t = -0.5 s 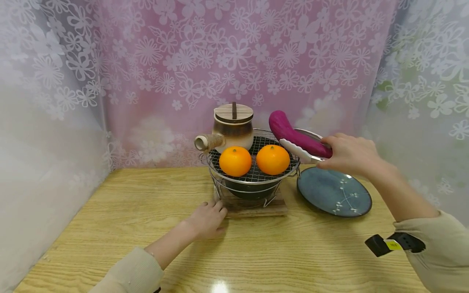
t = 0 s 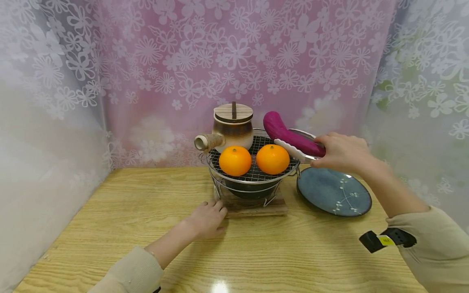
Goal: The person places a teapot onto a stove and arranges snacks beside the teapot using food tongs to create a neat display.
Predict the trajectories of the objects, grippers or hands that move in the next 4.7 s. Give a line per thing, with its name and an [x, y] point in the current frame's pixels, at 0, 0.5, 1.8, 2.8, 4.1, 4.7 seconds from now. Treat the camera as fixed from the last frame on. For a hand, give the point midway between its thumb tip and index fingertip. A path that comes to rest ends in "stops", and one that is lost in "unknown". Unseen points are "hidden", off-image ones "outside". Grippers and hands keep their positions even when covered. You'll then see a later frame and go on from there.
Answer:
purple sweet potato: [291, 138] [284, 138] [277, 140] [277, 140] [278, 142] [279, 145]
white-tipped metal food tongs: [317, 154] [310, 154] [301, 153] [301, 153] [303, 156] [307, 157]
right hand: [317, 155] [309, 155] [300, 155] [300, 158] [300, 160] [304, 157]

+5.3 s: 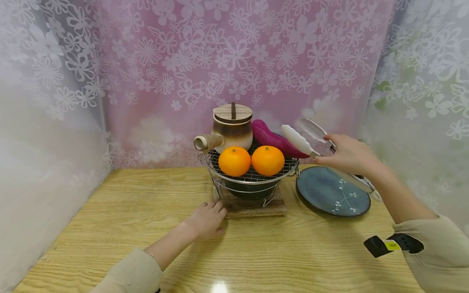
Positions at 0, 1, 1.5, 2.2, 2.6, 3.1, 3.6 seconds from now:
white-tipped metal food tongs: [328, 157] [351, 174] [362, 189] [349, 215] [339, 226] [328, 233] [323, 236]
right hand: [321, 148] [345, 168] [355, 183] [342, 213] [335, 223] [324, 232] [319, 233]

